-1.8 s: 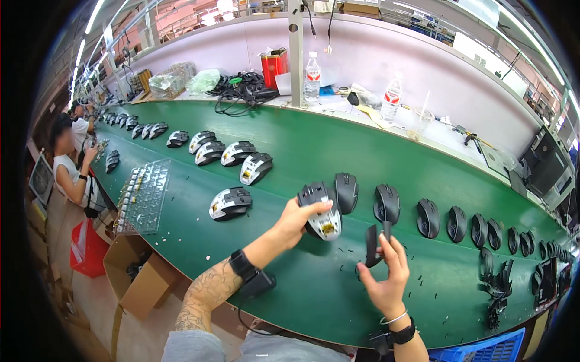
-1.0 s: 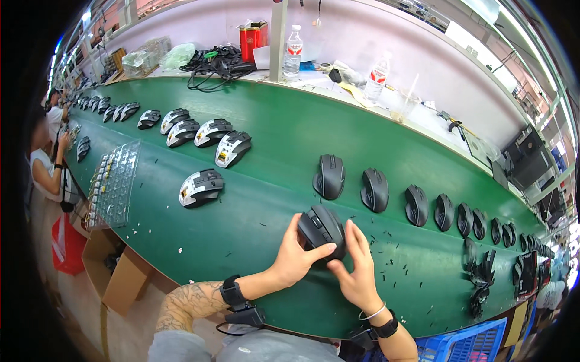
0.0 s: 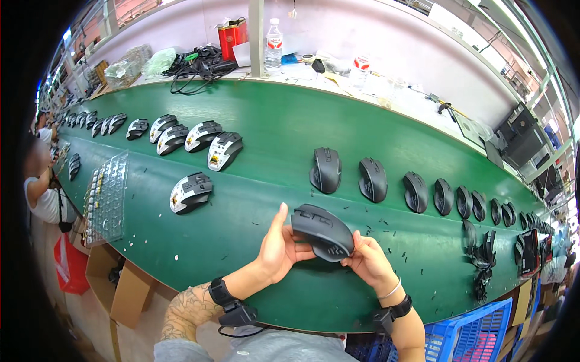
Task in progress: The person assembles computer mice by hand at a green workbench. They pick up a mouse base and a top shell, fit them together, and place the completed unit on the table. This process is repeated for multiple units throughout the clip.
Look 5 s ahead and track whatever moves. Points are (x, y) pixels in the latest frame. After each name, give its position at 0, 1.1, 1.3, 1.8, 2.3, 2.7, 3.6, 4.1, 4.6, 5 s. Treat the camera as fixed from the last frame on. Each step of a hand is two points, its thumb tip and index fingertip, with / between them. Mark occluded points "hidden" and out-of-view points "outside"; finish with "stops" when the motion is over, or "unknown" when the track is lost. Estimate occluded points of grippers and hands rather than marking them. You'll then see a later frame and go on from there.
silver and black mouse base: (322, 235) (291, 163) (310, 165) stops
black mouse top shell: (323, 228) (292, 159) (309, 163) stops
silver and black mouse base: (225, 150) (225, 150) (225, 150) (225, 150) (225, 150) (225, 150) (267, 147) (263, 140) (312, 216) (329, 228)
black mouse top shell: (469, 236) (473, 229) (470, 230) (398, 231) (321, 288) (330, 244) (358, 234) (383, 220) (358, 227) (334, 226)
left hand: (285, 206)/(319, 223) (277, 158)/(273, 172) (276, 163)/(268, 158) (314, 218)/(317, 219) (342, 237)/(343, 240) (337, 228)/(331, 217) (278, 154)/(254, 138) (267, 151)/(240, 136) (292, 203)/(295, 199) (300, 223)/(307, 213)
right hand: (358, 231)/(341, 246) (465, 230)/(473, 228) (464, 234)/(471, 233) (412, 237)/(408, 222) (339, 264)/(325, 255) (332, 253)/(351, 219) (335, 252)/(347, 227) (350, 238)/(366, 216) (330, 256)/(354, 218) (319, 260)/(342, 225)

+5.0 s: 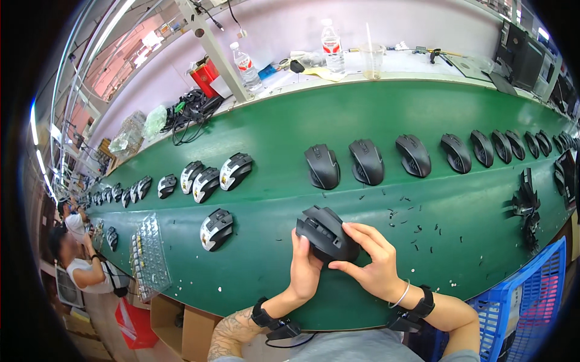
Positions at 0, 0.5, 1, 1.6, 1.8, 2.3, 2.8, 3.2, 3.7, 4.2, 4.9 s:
silver and black mouse base: (324, 236) (314, 240) (312, 237) (326, 248) (335, 241) (341, 231) (308, 176) (313, 172) stops
black mouse top shell: (329, 233) (315, 234) (313, 233) (327, 243) (336, 235) (342, 226) (311, 173) stops
silver and black mouse base: (236, 170) (236, 170) (236, 170) (236, 170) (236, 170) (236, 170) (236, 170) (236, 170) (236, 170) (236, 170) (254, 154)
black mouse top shell: hidden hidden hidden hidden hidden hidden hidden (514, 201) (382, 216) (364, 209) (359, 215)
left hand: (306, 235)/(314, 221) (331, 246)/(302, 221) (304, 234)/(310, 224) (292, 218)/(320, 231) (287, 218)/(325, 237) (336, 246)/(341, 260) (279, 175)/(275, 188) (282, 174)/(276, 169) (366, 213)/(367, 201) (348, 196)/(352, 199) (264, 163)/(243, 150)
right hand: (333, 266)/(346, 225) (342, 250)/(344, 225) (351, 238)/(347, 243) (360, 229)/(346, 231) (366, 224)/(349, 234) (368, 220)/(352, 226) (493, 180)/(500, 168) (513, 200)/(513, 199) (383, 222)/(382, 189) (367, 225)/(369, 187) (361, 235)/(354, 217)

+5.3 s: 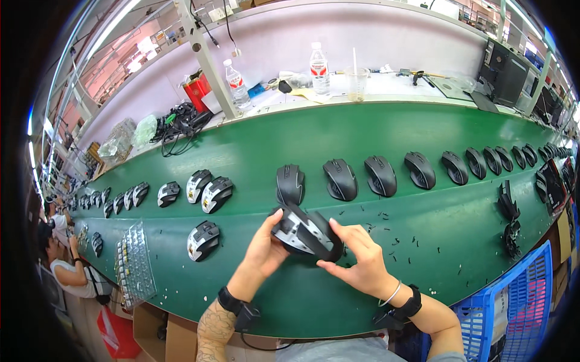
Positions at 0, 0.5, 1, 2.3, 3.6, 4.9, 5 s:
silver and black mouse base: (299, 232) (311, 245) (305, 244) (313, 238) (280, 188) stops
black mouse top shell: (315, 236) (314, 242) (308, 240) (315, 233) (280, 186) stops
black mouse top shell: hidden hidden hidden hidden (499, 191) (491, 205) (476, 208)
left hand: (277, 210)/(293, 211) (318, 251)/(302, 230) (313, 250)/(289, 228) (300, 242)/(326, 259) (250, 194)/(241, 182) (290, 248)/(285, 225) (293, 249)/(288, 226)
right hand: (324, 262)/(330, 224) (318, 268)/(322, 233) (318, 264)/(323, 228) (344, 229)/(331, 245) (503, 196)/(504, 194) (488, 214)/(490, 189) (471, 219)/(474, 190)

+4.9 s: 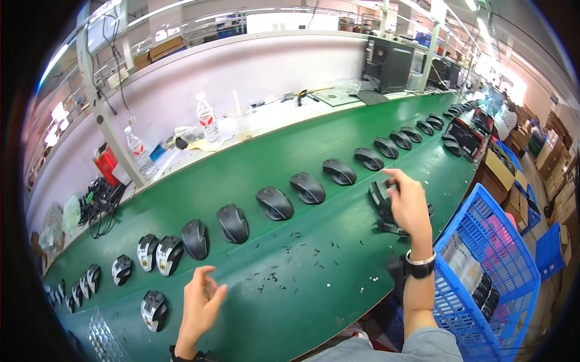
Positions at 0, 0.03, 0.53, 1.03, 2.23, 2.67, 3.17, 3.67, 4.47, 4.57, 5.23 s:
silver and black mouse base: (169, 254) (169, 254) (169, 254) (169, 254) (168, 257) (134, 253) (210, 289) (214, 295) (229, 289) (231, 282) (205, 263)
black mouse top shell: (392, 186) (375, 195) (222, 283) (228, 272) (233, 276) (231, 277) (204, 292) (207, 291) (225, 284) (228, 277) (205, 259)
left hand: (225, 291)/(213, 273) (228, 291)/(216, 272) (227, 280)/(230, 280) (187, 247)/(164, 224) (172, 262)/(155, 246) (150, 252)/(131, 249) (202, 284)/(214, 272) (241, 297)/(210, 286) (196, 288)/(226, 287) (197, 289)/(236, 293) (196, 270)/(209, 283)
right hand: (393, 194)/(386, 173) (376, 206)/(367, 181) (250, 301)/(235, 262) (260, 283)/(248, 257) (267, 281)/(252, 262) (266, 282)/(250, 253) (254, 306)/(244, 275) (253, 305)/(238, 276) (258, 268)/(254, 281) (261, 261)/(257, 277) (320, 206)/(325, 188)

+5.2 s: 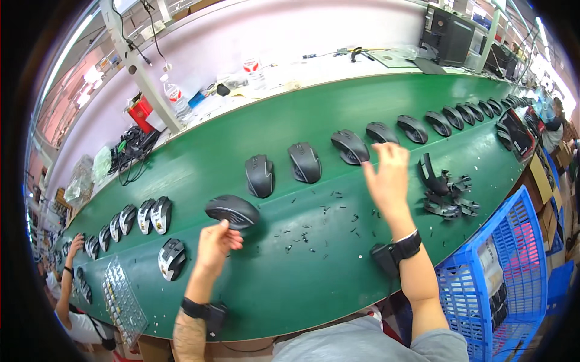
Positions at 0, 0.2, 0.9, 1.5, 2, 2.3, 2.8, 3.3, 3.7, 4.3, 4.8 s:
silver and black mouse base: (232, 214) (217, 196) (252, 177) stops
black mouse top shell: (232, 210) (217, 193) (252, 175) stops
silver and black mouse base: (172, 259) (172, 259) (172, 259) (172, 259) (158, 248) (217, 246) (261, 253) (250, 250) (258, 251) (263, 239) (209, 197)
black mouse top shell: (430, 174) (428, 165) (285, 228) (273, 242) (280, 221) (271, 236) (264, 249) (252, 246) (258, 247) (263, 233) (209, 195)
black mouse top shell: hidden hidden (437, 208) (437, 208) (437, 208) (437, 208) (437, 208) (437, 208) (437, 208) (437, 208) (429, 198)
left hand: (222, 219)/(234, 234) (209, 196)/(213, 211) (272, 235)/(274, 238) (260, 244)/(267, 242) (168, 248)/(151, 244) (199, 234)/(212, 228) (250, 256)/(250, 241) (259, 259)/(236, 243) (214, 245)/(241, 242) (261, 250)/(273, 258) (197, 201)/(199, 212)
right hand: (367, 167)/(376, 149) (428, 165)/(433, 155) (300, 231)/(290, 207) (290, 258)/(274, 225) (297, 239)/(280, 220) (288, 254)/(279, 216) (278, 271)/(269, 240) (282, 245)/(282, 247) (285, 242)/(286, 247) (290, 223)/(289, 237) (417, 207)/(432, 185)

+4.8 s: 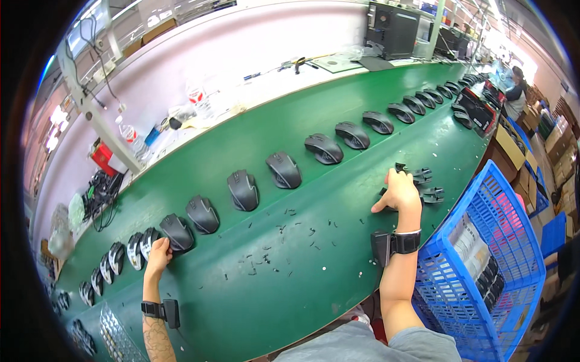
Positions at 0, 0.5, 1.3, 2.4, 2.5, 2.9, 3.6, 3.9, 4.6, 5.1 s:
silver and black mouse base: (177, 233) (186, 225) stops
silver and black mouse base: (150, 243) (150, 243) (150, 243) (155, 233) (155, 237) (228, 268) (218, 267) (228, 271) (234, 268) (177, 240)
black mouse top shell: (388, 197) (299, 214) (245, 235) (244, 242) (239, 248) (227, 266) (214, 264) (224, 266) (231, 261) (177, 236)
left hand: (167, 238)/(171, 249) (249, 242)/(245, 229) (185, 228)/(169, 221) (168, 241)/(152, 227) (161, 231)/(152, 228) (204, 268)/(218, 255) (224, 274)/(203, 261) (199, 272)/(215, 260) (209, 272)/(229, 262) (159, 239)/(166, 235)
right hand: (379, 207)/(390, 182) (303, 215)/(294, 206) (265, 250)/(249, 219) (264, 255)/(245, 236) (257, 261)/(240, 232) (244, 287)/(235, 254) (246, 254)/(241, 261) (250, 262)/(250, 265) (251, 251)/(246, 252) (375, 177)/(385, 161)

